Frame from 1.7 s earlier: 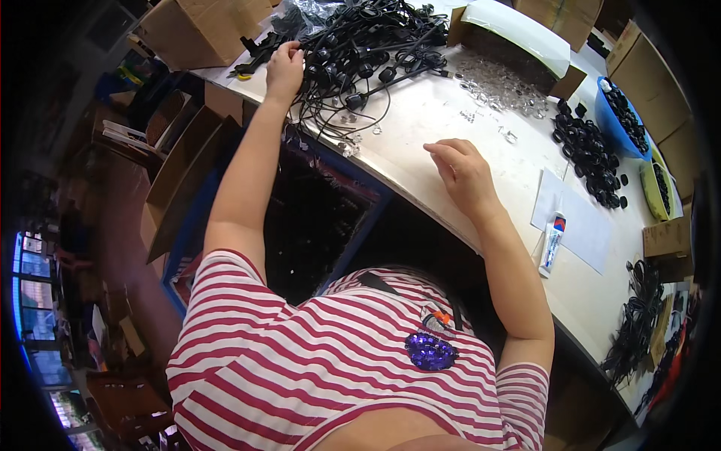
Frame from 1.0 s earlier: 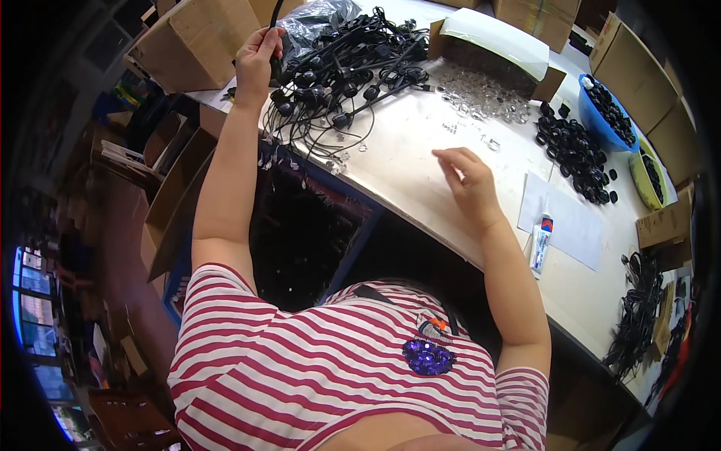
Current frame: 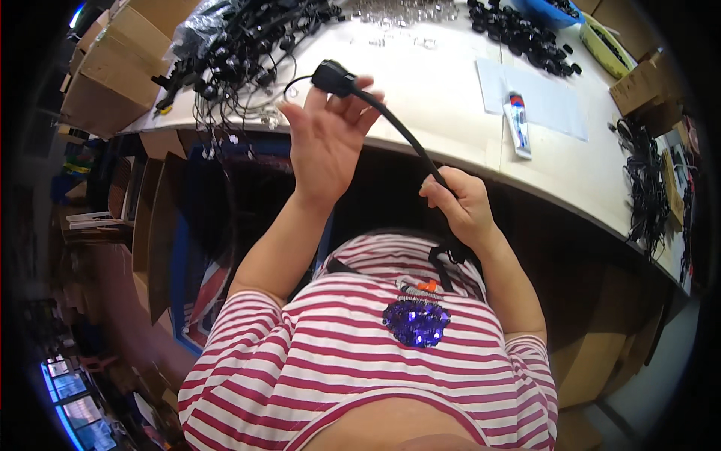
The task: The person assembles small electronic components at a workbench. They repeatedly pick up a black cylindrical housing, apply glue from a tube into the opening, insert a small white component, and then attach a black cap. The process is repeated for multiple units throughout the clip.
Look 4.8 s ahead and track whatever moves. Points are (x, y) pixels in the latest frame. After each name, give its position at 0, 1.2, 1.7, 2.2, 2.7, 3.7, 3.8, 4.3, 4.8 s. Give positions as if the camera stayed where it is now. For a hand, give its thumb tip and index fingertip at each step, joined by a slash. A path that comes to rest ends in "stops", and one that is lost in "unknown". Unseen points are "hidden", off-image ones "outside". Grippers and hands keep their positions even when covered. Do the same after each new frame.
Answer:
black gooseneck lamp with cylindrical housing and wired LED: (333, 78) (389, 178) (413, 197) (413, 197) (419, 192) (426, 190) (426, 190) (429, 168) (426, 166)
left hand: (278, 102)/(341, 69) (450, 216)/(458, 189) (393, 181)/(393, 185) (405, 194)/(403, 193) (412, 190)/(413, 191) (419, 186)/(419, 183) (419, 188)/(419, 185) (418, 170)/(418, 174) (417, 162)/(416, 169)
right hand: (428, 184)/(427, 190) (409, 191)/(408, 176) (429, 202)/(427, 195) (424, 197)/(424, 201) (430, 193)/(425, 199) (438, 190)/(434, 180) (438, 190)/(433, 180) (441, 180)/(437, 169) (439, 179)/(433, 170)

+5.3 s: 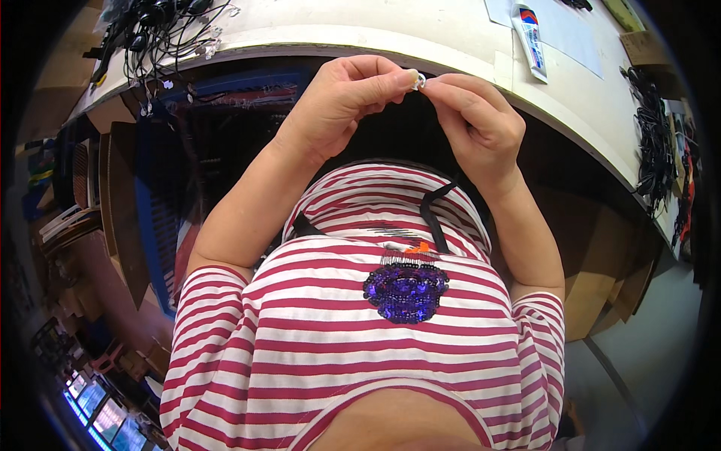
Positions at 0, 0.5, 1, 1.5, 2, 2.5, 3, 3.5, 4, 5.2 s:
black gooseneck lamp with cylindrical housing and wired LED: (420, 82) (420, 117) (385, 55) (410, 50) (399, 69) (399, 78) (396, 80) (402, 72) (397, 84) (430, 46)
white glue tube with nozzle: (531, 43) (531, 43) (531, 43) (494, 72) (450, 106) (447, 117) (445, 117) (539, 126) (515, 136) (544, 58)
left hand: (406, 75)/(407, 88) (434, 149)/(433, 92) (429, 71)/(414, 61) (454, 67)/(450, 54) (451, 91)/(444, 72) (455, 96)/(444, 86) (446, 105)/(439, 89) (439, 111)/(443, 83) (430, 124)/(437, 101) (445, 75)/(449, 50)
right hand: (437, 97)/(431, 86) (460, 53)/(438, 52) (524, 61)/(521, 42) (499, 39)/(497, 48) (442, 80)/(459, 96) (441, 90)/(459, 108) (436, 90)/(466, 114) (524, 76)/(508, 111) (481, 78)/(484, 123) (536, 18)/(532, 35)

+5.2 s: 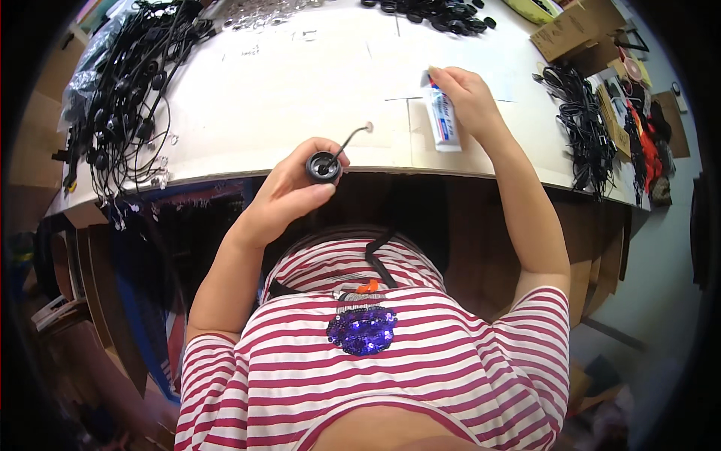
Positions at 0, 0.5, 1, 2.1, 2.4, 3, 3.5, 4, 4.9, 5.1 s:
black gooseneck lamp with cylindrical housing and wired LED: (323, 167) (333, 144) (330, 132) (256, 135) (251, 144) (251, 140) (243, 145) (246, 147) (317, 144) (317, 147)
white glue tube with nozzle: (443, 114) (429, 97) stops
small clear plastic lens: (309, 35) (309, 35) (309, 35) (309, 35) (307, 34) (256, 103) (256, 107) (267, 123) (265, 157) (314, 139)
left hand: (336, 194)/(342, 159) (350, 169)/(345, 108) (346, 162)/(338, 97) (274, 150)/(270, 101) (233, 158)/(265, 117) (241, 163)/(272, 127) (235, 166)/(262, 128) (239, 170)/(270, 137) (321, 160)/(327, 150) (323, 160)/(329, 148)
right hand: (429, 76)/(431, 91) (334, 225)/(325, 191) (322, 214)/(324, 211) (328, 45)/(330, 29) (312, 39)/(313, 31) (322, 101)/(316, 89) (288, 102)/(288, 95) (302, 116)/(306, 105) (323, 150)/(308, 128) (356, 131)/(333, 106)

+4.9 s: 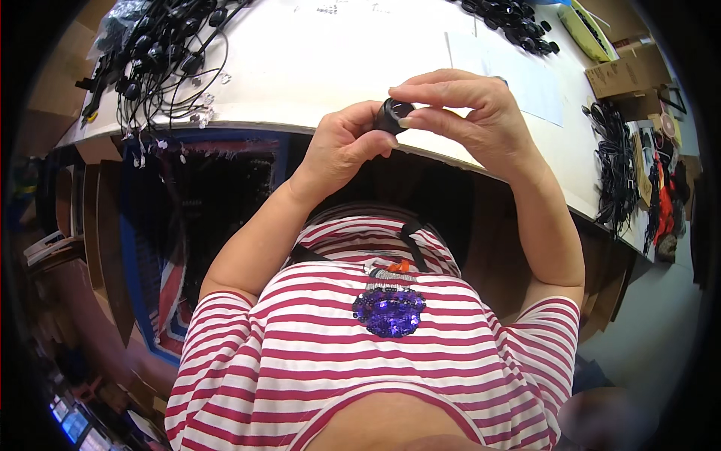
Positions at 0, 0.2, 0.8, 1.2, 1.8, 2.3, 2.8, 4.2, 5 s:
black gooseneck lamp with cylindrical housing and wired LED: (392, 116) (391, 119) (379, 110) (397, 118) (404, 141) (418, 175) (433, 173) (429, 132) (585, 32)
small clear plastic lens: (400, 108) (417, 109) (411, 97) (408, 107) hidden hidden hidden hidden hidden
black ring cap: (553, 46) (553, 46) (546, 43) (518, 37) (423, 136) (438, 177) (453, 170) (446, 120) (572, 12)
left hand: (395, 132)/(399, 125) (399, 133)/(399, 123) (387, 125)/(391, 116) (394, 139)/(405, 126) (407, 163)/(412, 145) (420, 191)/(428, 174) (433, 193)/(437, 174) (428, 145)/(431, 136) (332, 46)/(367, 33)
right hand: (410, 122)/(398, 97) (438, 114)/(422, 84) (548, 47)/(546, 43) (524, 56)/(528, 30) (433, 155)/(422, 100) (444, 193)/(424, 156) (452, 201)/(451, 151) (444, 139)/(451, 119) (614, 187)/(613, 147)

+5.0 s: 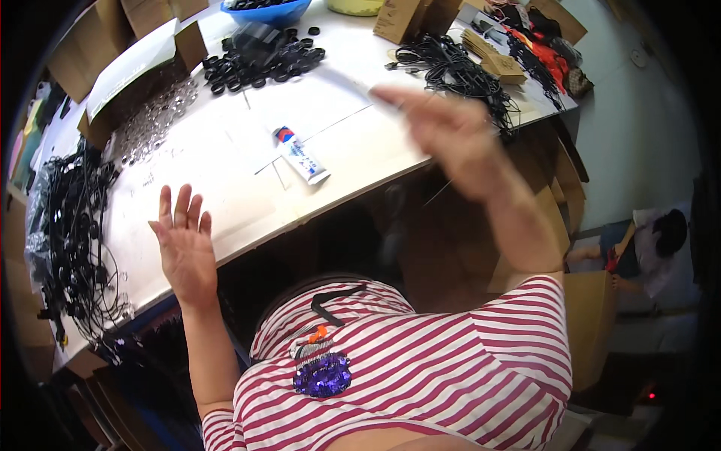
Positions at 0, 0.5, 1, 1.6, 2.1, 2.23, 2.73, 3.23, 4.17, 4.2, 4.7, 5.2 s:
black gooseneck lamp with cylindrical housing and wired LED: (261, 45) (480, 41) hidden hidden hidden hidden hidden hidden hidden hidden hidden hidden
black gooseneck lamp with cylindrical housing and wired LED: hidden hidden hidden hidden (33, 181) hidden (111, 196) (138, 231) (212, 279) (223, 278) (243, 276) (248, 286)
left hand: (152, 224)/(171, 188) (172, 217)/(177, 189) (194, 202)/(200, 175) (53, 264)/(45, 262) (39, 261)/(47, 267) (26, 270)/(35, 271) (56, 318)/(60, 318) (134, 331)/(136, 293) (228, 277)/(214, 256) (243, 277)/(229, 258) (246, 288)/(236, 267) (236, 288)/(236, 285)
right hand: (411, 125)/(381, 93) (482, 38)/(477, 34) (444, 40)/(442, 35) (171, 236)/(165, 236) (178, 222)/(174, 222) (180, 219)/(173, 220) (156, 143)/(137, 128) (259, 270)/(266, 267) (274, 269)/(255, 247) (263, 269)/(243, 242) (255, 278)/(253, 280) (256, 284)/(258, 283)

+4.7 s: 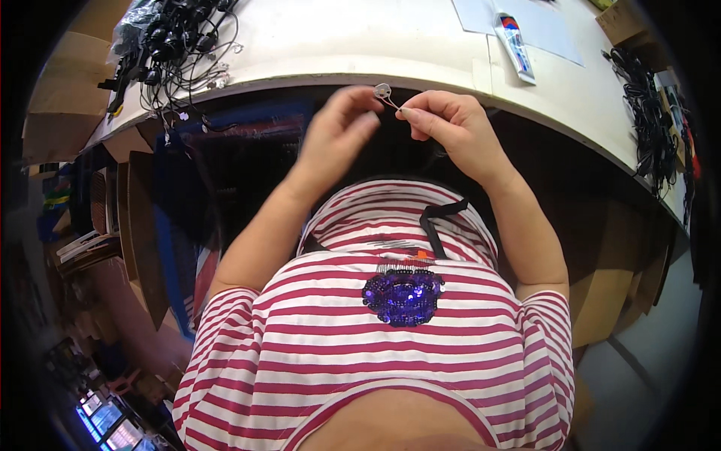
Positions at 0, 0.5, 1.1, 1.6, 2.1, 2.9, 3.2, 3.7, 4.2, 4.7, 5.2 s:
white glue tube with nozzle: (515, 47) (515, 47) (515, 47) (515, 47) (515, 47) (515, 47) (515, 47) (515, 47) (515, 47) (515, 47) (477, 90)
black gooseneck lamp with cylindrical housing and wired LED: (394, 106) (394, 120) (392, 138) (399, 115) (396, 100) (402, 121) (403, 109) (401, 110) (415, 142) (381, 79) (399, 72)
left hand: (381, 124)/(382, 99) (378, 113)/(377, 113) (379, 138)/(372, 136) (384, 109)/(391, 112) (378, 95)/(389, 97) (394, 120)/(395, 124) (390, 106)/(393, 112) (390, 104)/(394, 112) (426, 163)/(428, 126) (412, 89)/(408, 86) (442, 88)/(438, 74)
right hand: (410, 115)/(401, 118) (408, 121)/(405, 124) (405, 138)/(407, 139) (411, 122)/(404, 120) (411, 116)/(409, 98) (414, 126)/(409, 114) (413, 125)/(414, 110) (414, 122)/(411, 110) (422, 102)/(418, 98) (500, 75)/(496, 59) (466, 52)/(475, 60)

